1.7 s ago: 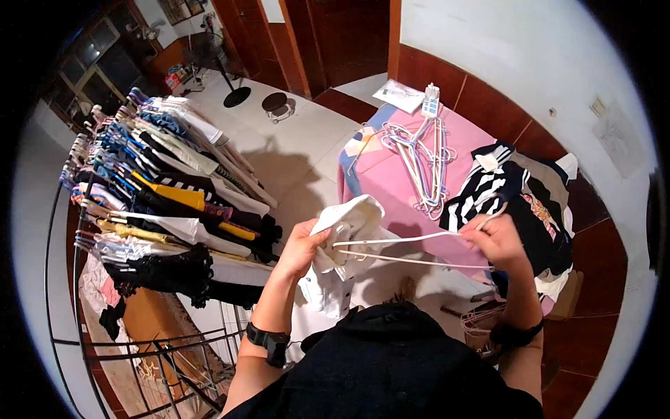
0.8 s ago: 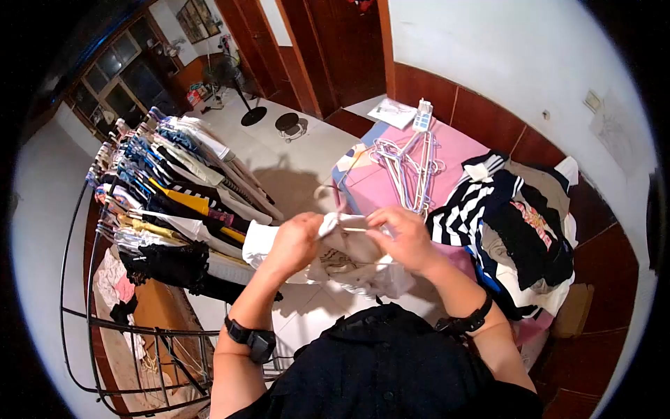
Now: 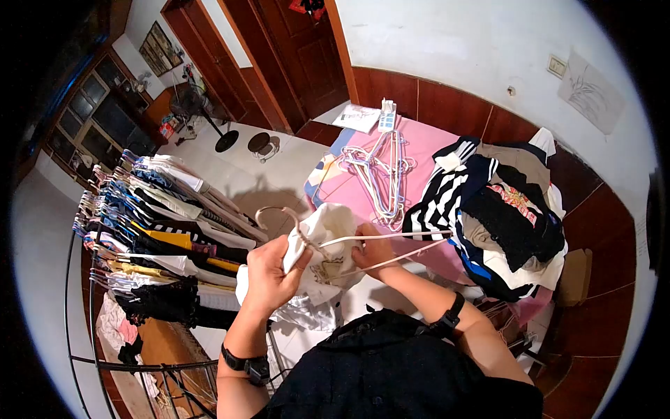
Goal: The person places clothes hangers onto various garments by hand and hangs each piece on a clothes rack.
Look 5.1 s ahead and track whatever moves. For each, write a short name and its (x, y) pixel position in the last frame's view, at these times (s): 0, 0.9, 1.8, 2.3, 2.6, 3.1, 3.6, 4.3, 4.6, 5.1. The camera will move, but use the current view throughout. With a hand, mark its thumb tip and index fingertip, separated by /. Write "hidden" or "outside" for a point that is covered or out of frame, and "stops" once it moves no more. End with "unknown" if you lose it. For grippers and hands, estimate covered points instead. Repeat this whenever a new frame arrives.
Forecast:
white embroidered collared shirt: (314, 267) (323, 280) (333, 285) (333, 294) (327, 296) (332, 310) (320, 326) (283, 321) (223, 335) (204, 355)
pale pink hanger: (330, 246) (289, 269) (277, 271) (297, 291) (287, 299) (295, 323) (284, 338) (263, 314) (202, 325) (195, 343)
left hand: (307, 249)/(297, 250) (274, 271)/(268, 274) (287, 272)/(282, 275) (307, 291)/(300, 294) (294, 295)/(291, 295) (305, 318)/(300, 325) (276, 334)/(278, 329) (252, 343)/(252, 342) (200, 353)/(203, 351) (186, 368)/(186, 366)
right hand: (351, 247)/(358, 232) (404, 241)/(391, 233) (355, 284)/(359, 265) (351, 278)/(352, 264) (356, 274)/(360, 257) (355, 274)/(359, 271) (352, 312)/(332, 288) (291, 296)/(289, 282) (238, 313)/(213, 280) (218, 332)/(215, 332)

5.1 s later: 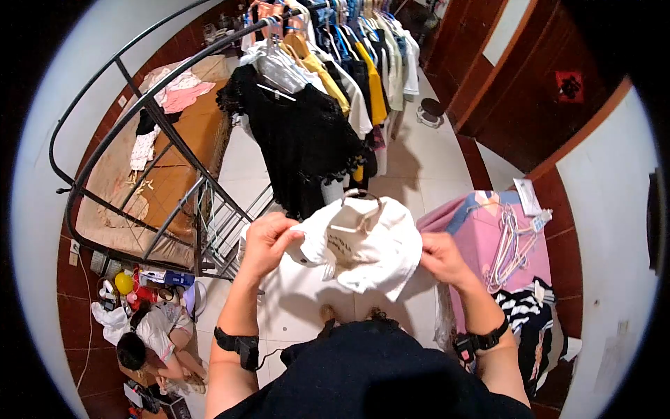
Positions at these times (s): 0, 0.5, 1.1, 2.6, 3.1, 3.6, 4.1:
white embroidered collared shirt: (356, 246) (342, 227) (317, 148) (285, 100) (290, 160) stops
pale pink hanger: (361, 225) (344, 196) (306, 116) (279, 59) hidden hidden hidden
left hand: (299, 230)/(298, 226) (262, 201)/(260, 198) (239, 129)/(237, 127) (239, 86)/(235, 76) (330, 241)/(329, 235) (439, 310)/(444, 303) (482, 337)/(485, 332)
right hand: (412, 249)/(402, 244) (404, 217)/(390, 216) (399, 166)/(387, 150) (342, 92)/(343, 84) (392, 275)/(396, 270) (436, 358)/(440, 356) (454, 384)/(454, 383)

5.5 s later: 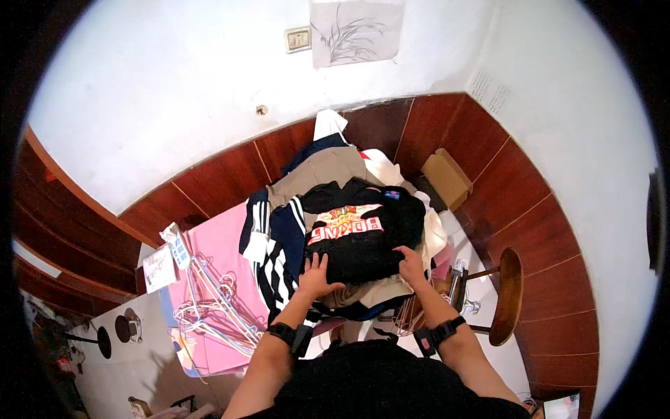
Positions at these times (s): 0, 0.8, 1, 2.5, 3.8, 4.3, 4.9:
black printed shorts: (358, 230) (371, 361) outside outside outside outside outside
light blue hanger: (215, 299) (215, 299) (215, 299) (215, 299) (218, 308) (269, 352) outside
left hand: (340, 281)/(325, 252) (320, 386)/(320, 378) outside outside outside outside outside
right hand: (403, 262)/(395, 250) (414, 389)/(411, 378) (396, 412)/(393, 403) (258, 394)/(251, 389) (192, 315)/(189, 310) (234, 373)/(238, 362) outside

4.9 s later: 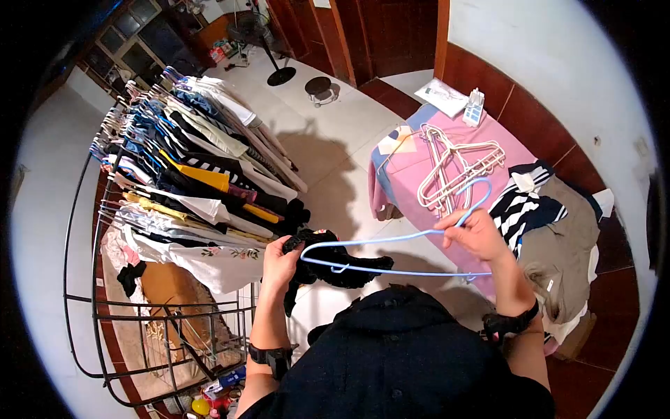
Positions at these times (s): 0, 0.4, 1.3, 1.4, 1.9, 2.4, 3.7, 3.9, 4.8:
black printed shorts: (330, 262) (357, 253) (343, 229) (339, 229) (341, 247) (359, 234) (334, 316) (324, 313) (258, 294)
light blue hanger: (419, 251) (408, 245) (426, 199) (416, 200) (349, 216) (361, 226) (307, 326) (277, 329) (187, 322)
left hand: (303, 241)/(304, 242) (335, 242)/(340, 229) (319, 224)/(333, 202) (304, 229)/(319, 207) (255, 250)/(264, 235) (289, 259)/(296, 242) (277, 380)/(271, 377) (249, 375)/(248, 375) (192, 344)/(184, 341)
right hand: (446, 228)/(436, 224) (403, 240)/(396, 235) (409, 270)/(411, 236) (418, 268)/(422, 237) (468, 232)/(473, 228) (448, 228)/(463, 178) (361, 294)/(350, 273) (337, 298)/(326, 278) (231, 300)/(219, 283)

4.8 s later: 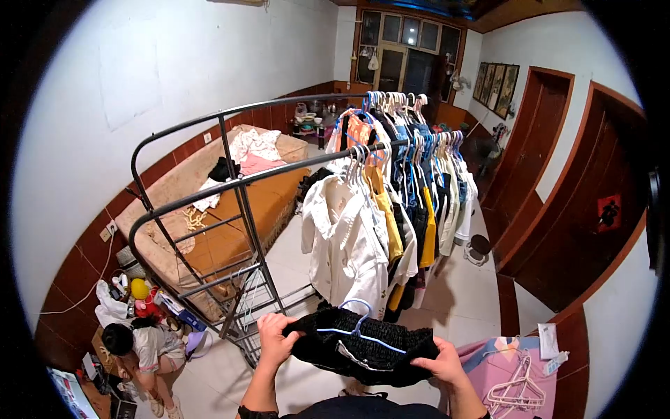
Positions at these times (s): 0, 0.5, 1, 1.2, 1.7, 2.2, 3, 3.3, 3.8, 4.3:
black printed shorts: (358, 348) (357, 304) (354, 268) (351, 258) (355, 272) (348, 268) (349, 262) stops
light blue hanger: (358, 333) (357, 258) (351, 196) (342, 183) (340, 194) (340, 188) (338, 186) hidden hidden hidden
left hand: (300, 331)/(295, 320) (302, 262)/(298, 256) (313, 204)/(311, 196) (312, 192)/(313, 182) (319, 198)/(320, 192) (320, 193)/(320, 181) (366, 337)/(371, 314) (415, 415)/(420, 410) outside outside
right hand: (413, 359)/(413, 338) (436, 325)/(432, 307) (411, 284)/(408, 262) (392, 263)/(392, 243) (374, 255)/(379, 250) (381, 264)/(386, 260) (429, 416)/(432, 413) outside outside outside

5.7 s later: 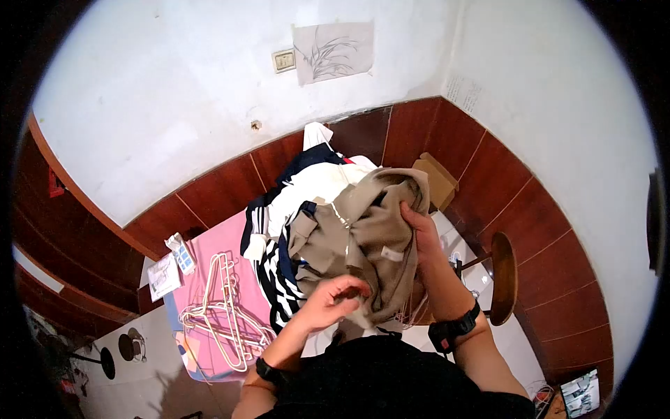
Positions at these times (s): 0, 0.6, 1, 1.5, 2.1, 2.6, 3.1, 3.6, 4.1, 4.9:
khaki zip garment: (366, 241) (414, 331) (348, 365) (309, 401) (276, 392) (254, 366) (241, 357) (246, 374) (254, 418) outside
white plastic hanger: hidden hidden hidden (222, 305) (222, 305) (222, 305) (217, 309) (225, 319) (226, 327) (260, 417)
left hand: (359, 299)/(361, 284) (446, 365)/(455, 352) outside/(372, 418) outside outside (233, 401)/(236, 395) (215, 372)/(219, 370) (216, 390)/(221, 387) outside outside
right hand: (403, 200)/(391, 191) (473, 379)/(464, 360) (409, 351)/(403, 344) (334, 396)/(323, 388) (264, 390)/(254, 382) (213, 337)/(219, 335) (198, 318)/(194, 310) (196, 321)/(195, 314) (195, 339)/(194, 337) outside

